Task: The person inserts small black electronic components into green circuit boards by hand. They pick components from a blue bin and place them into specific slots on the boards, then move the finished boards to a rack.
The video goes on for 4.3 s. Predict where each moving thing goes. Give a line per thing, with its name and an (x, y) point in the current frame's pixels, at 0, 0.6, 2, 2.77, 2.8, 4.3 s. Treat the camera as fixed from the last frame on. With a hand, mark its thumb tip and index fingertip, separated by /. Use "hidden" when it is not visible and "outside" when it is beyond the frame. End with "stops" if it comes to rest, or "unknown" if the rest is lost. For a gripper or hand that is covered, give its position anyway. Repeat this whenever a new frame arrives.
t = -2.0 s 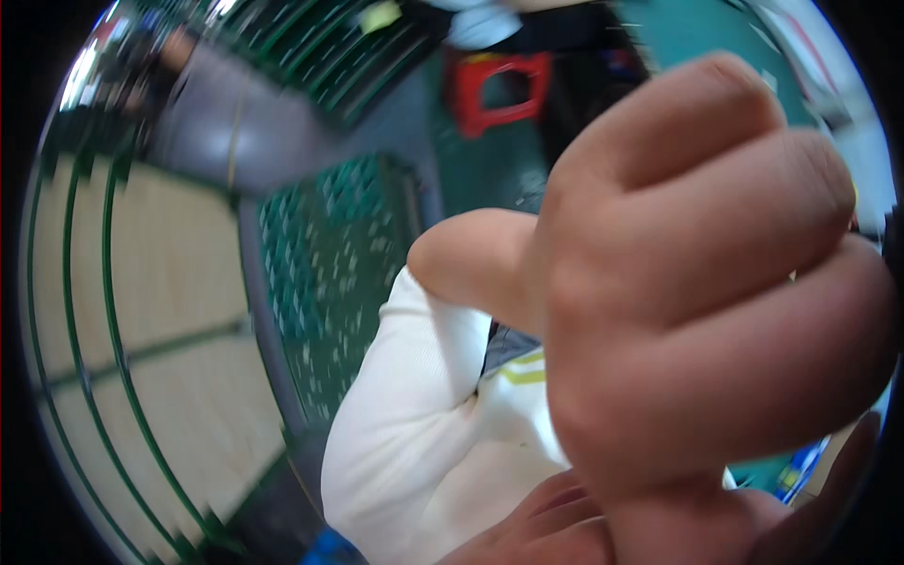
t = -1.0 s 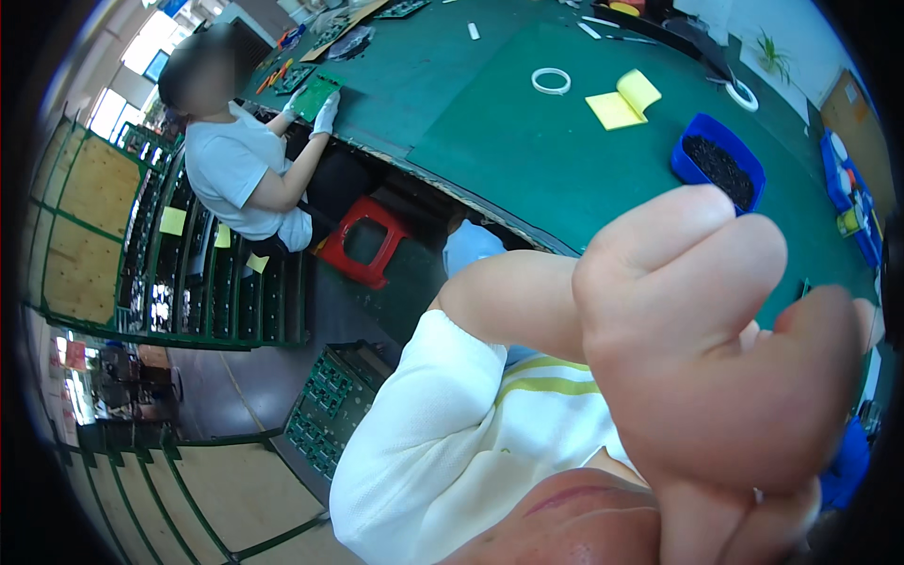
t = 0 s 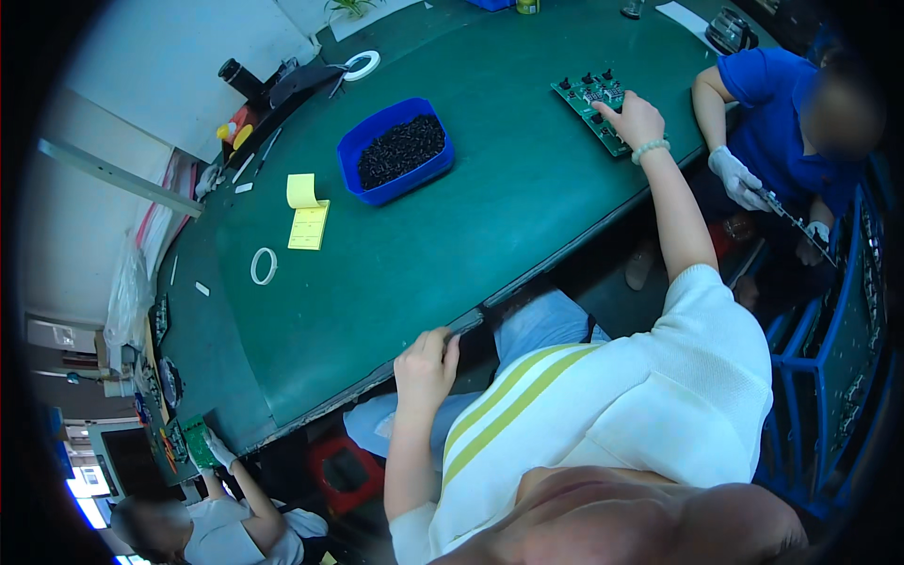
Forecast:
green circuit board with digit displays: (596, 110) (529, 177) (398, 297) stops
left hand: (454, 339)/(446, 334) (446, 347)/(434, 339) (356, 284)/(341, 272) (339, 290)/(335, 288) (340, 290)/(336, 288) (343, 315)/(343, 310)
right hand: (594, 104)/(625, 104) (501, 196)/(527, 197) (350, 272)/(365, 278) (374, 206)/(368, 215) (374, 204)/(369, 214) (380, 243)/(382, 238)

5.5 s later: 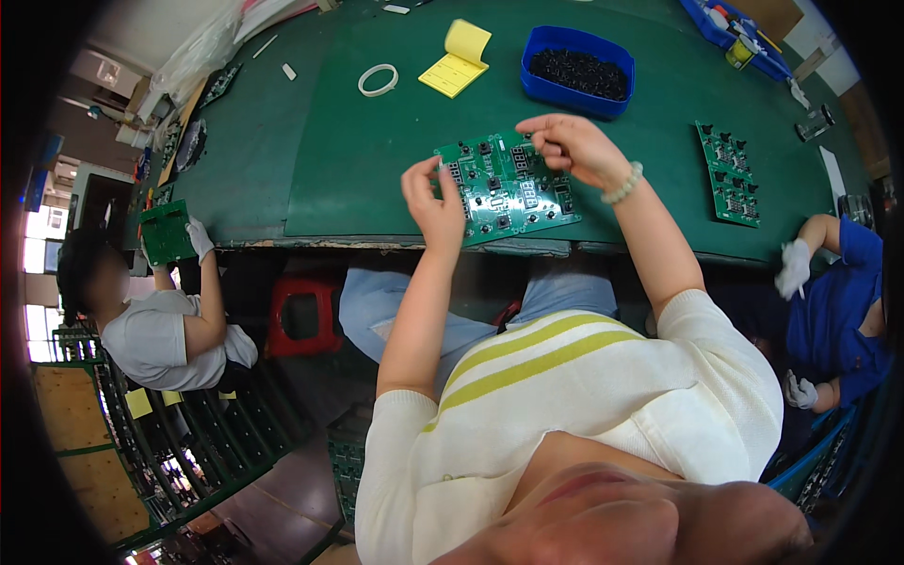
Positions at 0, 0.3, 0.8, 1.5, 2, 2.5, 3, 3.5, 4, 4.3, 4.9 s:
handful of small black components: (561, 150) (542, 210) (533, 210) (577, 181) hidden hidden hidden hidden (581, 160) (574, 167) (563, 194)
left hand: (452, 171)/(445, 161) (510, 203)/(507, 196) (494, 202)/(492, 193) (463, 165)/(465, 157) (461, 174)/(466, 167) (463, 171)/(467, 167) (462, 167)/(463, 161) (460, 165)/(462, 161) (461, 170)/(461, 167) (460, 168)/(459, 168) (504, 224)/(503, 213)
right hand: (536, 133)/(519, 128) (519, 186)/(515, 195) (520, 185)/(513, 192) (565, 157)/(548, 162) (542, 153)/(538, 148) (539, 155)/(534, 152) (542, 155)/(535, 153) (545, 146)/(537, 144) (567, 131)/(552, 135) (558, 142)/(542, 144) (508, 211)/(517, 219)

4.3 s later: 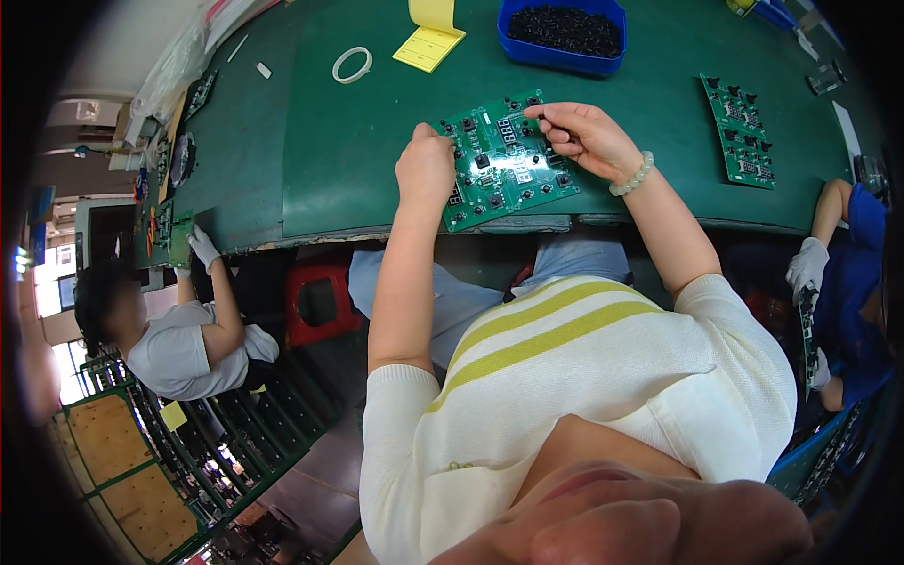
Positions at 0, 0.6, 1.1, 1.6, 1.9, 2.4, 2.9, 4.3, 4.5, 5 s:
handful of small black components: (568, 136) (559, 166) (550, 192) hidden hidden hidden hidden (539, 236) (544, 227) hidden
left hand: (448, 146)/(447, 146) (496, 205)/(494, 193) (433, 187)/(431, 179) (437, 181)/(436, 173) (437, 182)/(435, 176) (451, 186)/(449, 181) (443, 184)/(441, 181) (523, 227)/(517, 210) (486, 212)/(481, 198) (461, 175)/(456, 160)
right hand: (548, 110)/(530, 113) (499, 191)/(510, 199) (528, 173)/(518, 171) (553, 154)/(537, 152) (557, 157)/(552, 147) (543, 155)/(543, 143) (548, 162)/(544, 142) (517, 213)/(506, 225) (528, 210)/(507, 207) (543, 188)/(534, 205)

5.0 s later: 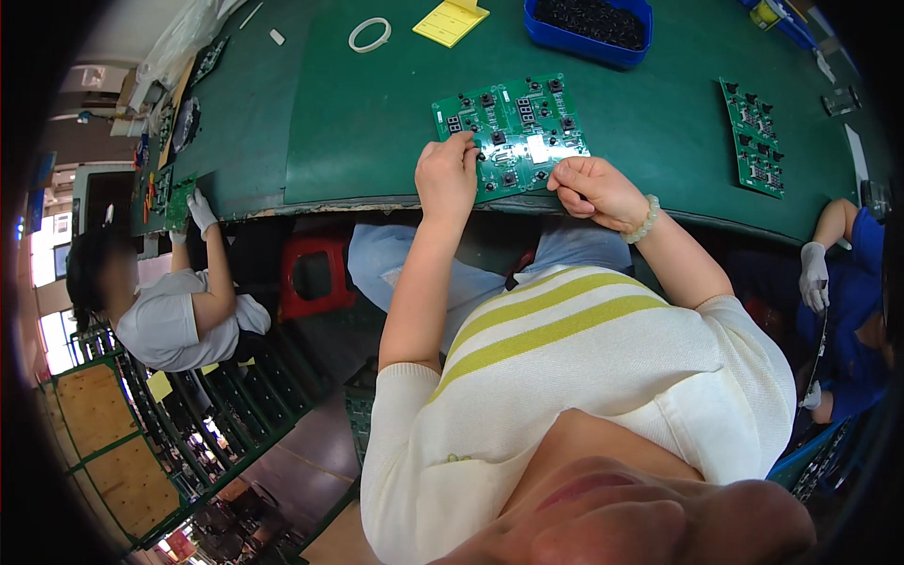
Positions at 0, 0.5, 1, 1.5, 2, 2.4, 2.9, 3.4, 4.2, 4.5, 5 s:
left hand: (474, 151)/(470, 136) (474, 149)/(472, 138) (476, 152)/(474, 145) (476, 153)/(473, 143) (522, 186)/(519, 171) (525, 200)/(520, 190) (478, 157)/(477, 145) (483, 149)/(479, 144) stops
right hand: (558, 170)/(548, 186) (548, 160)/(538, 149) (523, 139)/(535, 139) (531, 130)/(530, 129) (524, 184)/(516, 186) (527, 186)/(518, 197) (553, 180)/(535, 172) (571, 143)/(566, 142) (554, 131)/(548, 123) (553, 132)/(552, 126) (552, 135)/(553, 129)

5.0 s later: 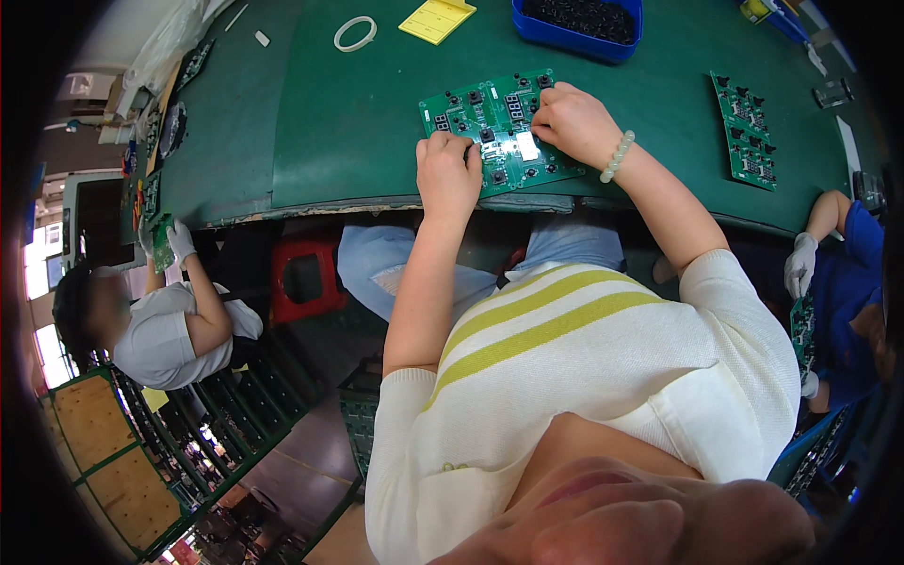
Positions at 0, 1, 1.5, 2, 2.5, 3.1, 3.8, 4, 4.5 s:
left hand: (475, 148)/(469, 145) (507, 173)/(506, 165) (451, 118)/(453, 111) (459, 116)/(460, 113) (458, 116)/(458, 114) (460, 116)/(457, 118) (466, 126)/(454, 119) (467, 143)/(457, 135) (454, 153)/(448, 149)
right hand: (540, 131)/(542, 125) (539, 161)/(531, 162) (539, 96)/(537, 83) (531, 92)/(529, 84) (532, 99)/(530, 99) (530, 99)/(531, 97) (533, 38)/(536, 32) (552, 12)/outside (553, 10)/(565, 9)

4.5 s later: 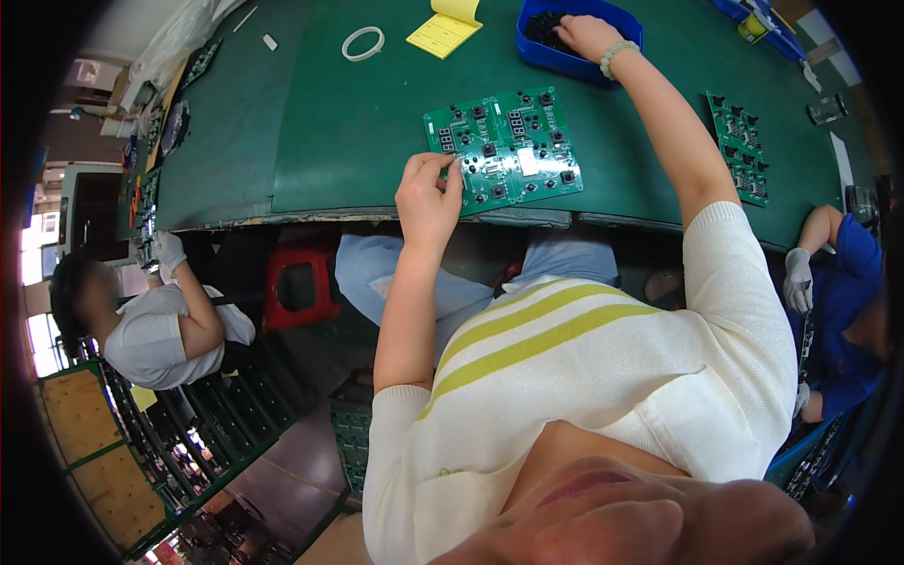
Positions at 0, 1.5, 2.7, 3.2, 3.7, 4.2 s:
handful of small black components: hidden (524, 244) (550, 212) hidden hidden hidden
left hand: (457, 165)/(451, 161) (494, 234)/(493, 224) (439, 178)/(439, 174) (442, 178)/(440, 172) (450, 182)/(449, 182) (456, 171)/(453, 161)
right hand: (557, 30)/(569, 29) (503, 211)/(496, 235) (536, 222)/(525, 215) (567, 175)/(566, 170) (569, 173)/(569, 173) (565, 159)/(560, 156)

